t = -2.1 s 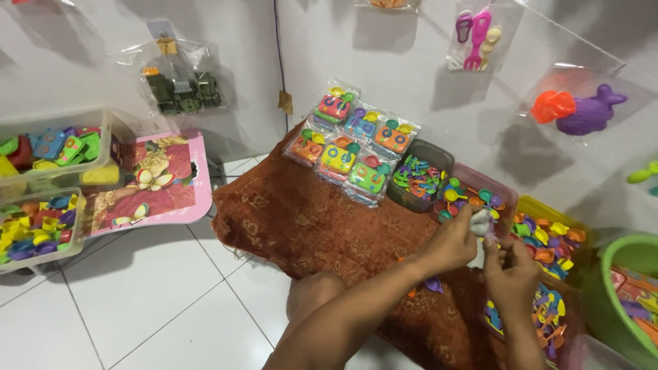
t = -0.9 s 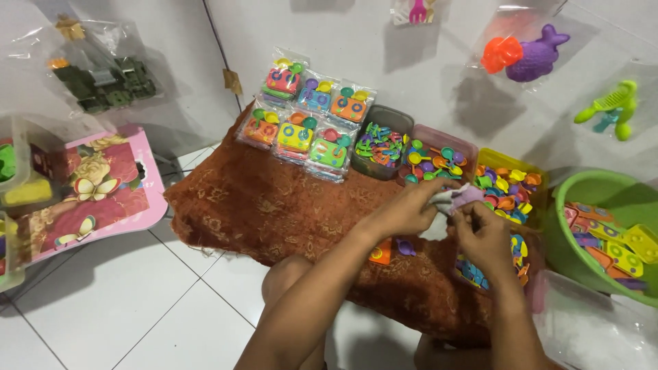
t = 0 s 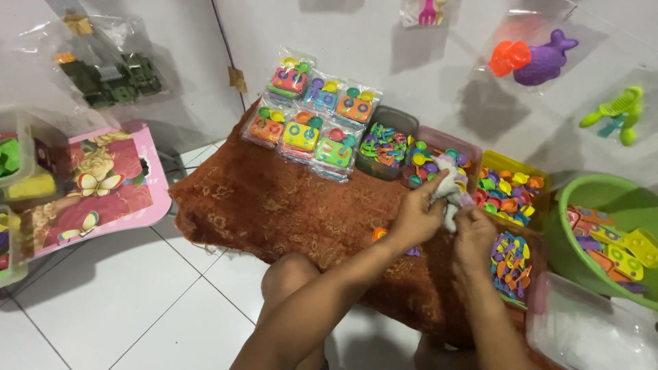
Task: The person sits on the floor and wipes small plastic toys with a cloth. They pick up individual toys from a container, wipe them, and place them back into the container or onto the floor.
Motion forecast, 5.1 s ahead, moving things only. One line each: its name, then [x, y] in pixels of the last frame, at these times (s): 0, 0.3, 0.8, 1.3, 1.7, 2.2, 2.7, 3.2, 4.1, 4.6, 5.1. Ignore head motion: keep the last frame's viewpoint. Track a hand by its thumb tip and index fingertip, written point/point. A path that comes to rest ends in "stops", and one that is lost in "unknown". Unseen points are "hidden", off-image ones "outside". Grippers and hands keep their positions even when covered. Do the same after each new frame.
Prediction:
purple and grey cloth: [448, 190] [438, 180] [371, 138] [361, 141] [342, 127] [325, 134] [320, 131] [317, 129] [405, 177] [430, 191] [435, 200]
yellow toy pan: [460, 195] [491, 188] [404, 238] [404, 238] [404, 238] [404, 238] [404, 238] [404, 238] [404, 238] hidden hidden
green toy utensil: hidden hidden hidden hidden hidden hidden hidden [386, 138] [410, 183] [430, 199] [452, 198]
left hand: [441, 207]/[449, 174] [431, 186]/[429, 161] [325, 138]/[344, 129] [313, 139]/[339, 127] [299, 127]/[325, 120] [285, 131]/[306, 114] [274, 128]/[295, 114] [270, 126]/[295, 113] [404, 163]/[409, 171] [425, 189]/[440, 191] [427, 191]/[444, 186]
right hand: [458, 209]/[459, 219] [498, 206]/[500, 206] [449, 230]/[446, 237] [407, 206]/[409, 194] [350, 161]/[351, 146] [399, 93]/[399, 94] [379, 153]/[373, 149] [383, 139]/[383, 137] [417, 197]/[413, 190] [439, 217]/[435, 203] [459, 209]/[454, 199]

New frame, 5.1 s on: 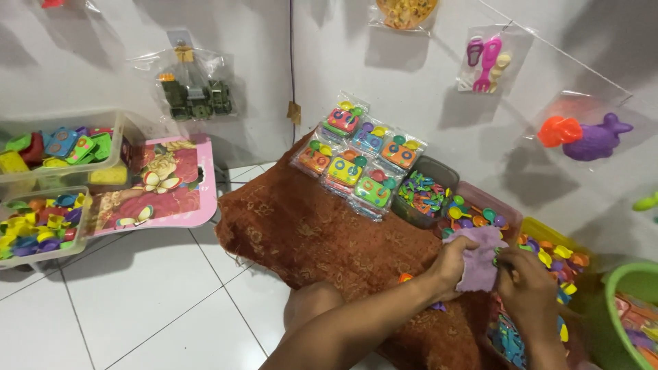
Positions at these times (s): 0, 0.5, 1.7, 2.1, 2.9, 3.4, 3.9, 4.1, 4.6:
green toy utensil: [498, 257] [477, 253] [485, 257] [496, 262] [502, 259] [501, 255] [482, 260] [496, 258] [485, 259]
left hand: [470, 246]/[489, 244] [479, 235]/[486, 238] [474, 244]/[491, 250] [476, 249]/[490, 251] [473, 249]/[486, 248] [470, 245]/[486, 248] [469, 248]/[486, 253] stops
right hand: [504, 270]/[500, 258] [483, 265]/[475, 265] [492, 278]/[489, 263] [505, 278]/[501, 267] [507, 268]/[510, 263] [502, 267]/[506, 259] [487, 275]/[488, 264] [503, 271]/[502, 259] [489, 280]/[488, 267]

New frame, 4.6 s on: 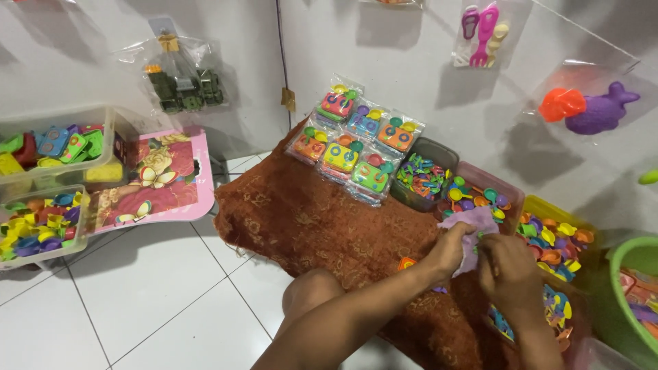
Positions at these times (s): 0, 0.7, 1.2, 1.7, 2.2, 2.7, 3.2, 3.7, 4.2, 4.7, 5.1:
green toy utensil: [480, 237] [475, 233] [486, 230] [487, 232] [474, 233] [493, 228] [481, 235] [479, 231] [488, 230] [480, 241] [481, 240]
left hand: [464, 230]/[478, 230] [465, 231]/[479, 231] [469, 212]/[477, 218] [465, 214]/[478, 217] [455, 213]/[470, 217] [463, 211]/[476, 213] [467, 217]/[476, 224] [475, 215]/[485, 221] [466, 218]/[477, 223] [466, 218]/[482, 226] [456, 219]/[466, 226]
right hand: [484, 259]/[483, 245] [477, 252]/[476, 242] [488, 242]/[485, 237] [491, 241]/[485, 239] [479, 244]/[472, 242] [497, 235]/[493, 234] [486, 245]/[481, 244] [484, 245]/[479, 240] [490, 242]/[487, 237] [482, 253]/[475, 252] [485, 253]/[477, 252]

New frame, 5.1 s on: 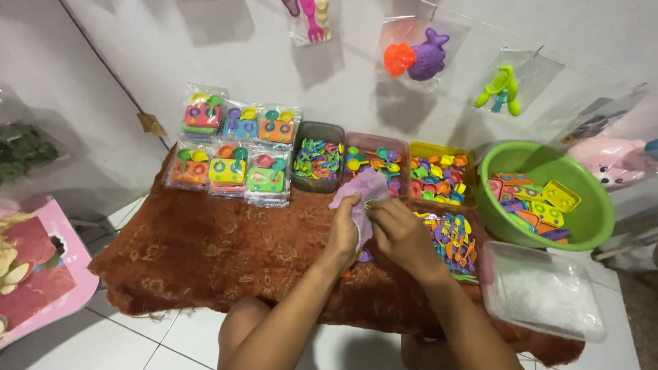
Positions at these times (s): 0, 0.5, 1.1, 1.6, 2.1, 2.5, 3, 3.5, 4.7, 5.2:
purple and grey cloth: [362, 198] [363, 207] [360, 202] [363, 206] [364, 202] [363, 197] [356, 201] [359, 203] [346, 189] [352, 183]
green toy utensil: [368, 207] [374, 197] [362, 206] [376, 196] [368, 207] [366, 203] [366, 202] [371, 201] hidden hidden
left hand: [349, 193]/[362, 195] [357, 189]/[372, 186] [352, 189]/[373, 190] [344, 198]/[357, 195] [353, 191]/[367, 187] [350, 187]/[360, 188] [350, 182]/[362, 182] [351, 189]/[357, 189] [328, 180]/[339, 176] [335, 180]/[356, 159]
right hand: [375, 216]/[368, 218] [381, 206]/[376, 208] [370, 217]/[363, 217] [381, 204]/[376, 206] [373, 210]/[367, 209] [369, 213]/[367, 210] [371, 214]/[367, 217] [373, 209]/[368, 211] [374, 221]/[381, 211] [324, 167]/[324, 160]

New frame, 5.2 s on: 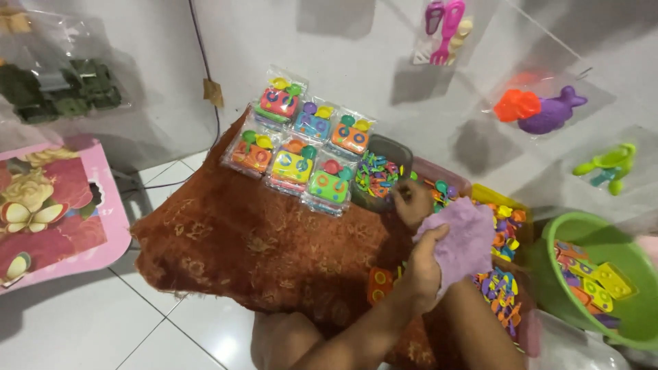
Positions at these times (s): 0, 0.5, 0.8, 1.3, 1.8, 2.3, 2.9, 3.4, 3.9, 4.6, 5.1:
purple and grey cloth: [462, 238] [461, 233] [458, 235] [452, 232] [427, 215] [444, 237] [451, 252] [448, 249] [455, 255] [459, 254] [468, 256]
small yellow toy utensil: hidden hidden hidden hidden [451, 182] [460, 229] [480, 243] [465, 242] [478, 244] [480, 241] [469, 252]
left hand: [445, 230]/[470, 211] [444, 240]/[453, 226] [462, 208]/[468, 212] [452, 211]/[460, 212] [422, 178]/[427, 180] [430, 204]/[448, 208] [438, 215]/[458, 219] [441, 216]/[461, 219] [452, 222]/[461, 228] [447, 221]/[464, 223] [466, 222]/[477, 226]
right hand: [393, 193]/[395, 186] [370, 170]/[370, 163] [382, 165]/[385, 161] [369, 177]/[367, 178] [450, 189]/[453, 191] [465, 241]/[459, 235] [480, 258]/[475, 253] [470, 257]/[464, 253] [478, 254]/[477, 254] [482, 256]/[479, 253] [473, 266]/[468, 263]

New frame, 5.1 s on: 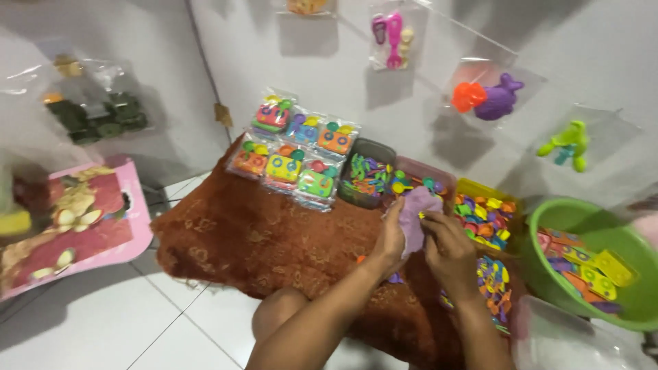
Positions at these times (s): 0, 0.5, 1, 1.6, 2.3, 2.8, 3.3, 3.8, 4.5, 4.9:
left hand: [411, 187]/[423, 191] [404, 192]/[415, 193] [401, 201]/[422, 192] [400, 209]/[418, 203] [408, 206]/[433, 202] [406, 204]/[430, 200] [406, 204]/[432, 203] [405, 207]/[422, 203] [408, 192]/[422, 190] [403, 188]/[415, 185]
right hand: [427, 228]/[420, 225] [435, 222]/[429, 219] [426, 232]/[423, 220] [428, 229]/[428, 220] [429, 230]/[433, 217] [420, 237]/[421, 218] [433, 228]/[434, 213] [429, 230]/[426, 217] [432, 223]/[427, 217] [426, 225]/[419, 218]

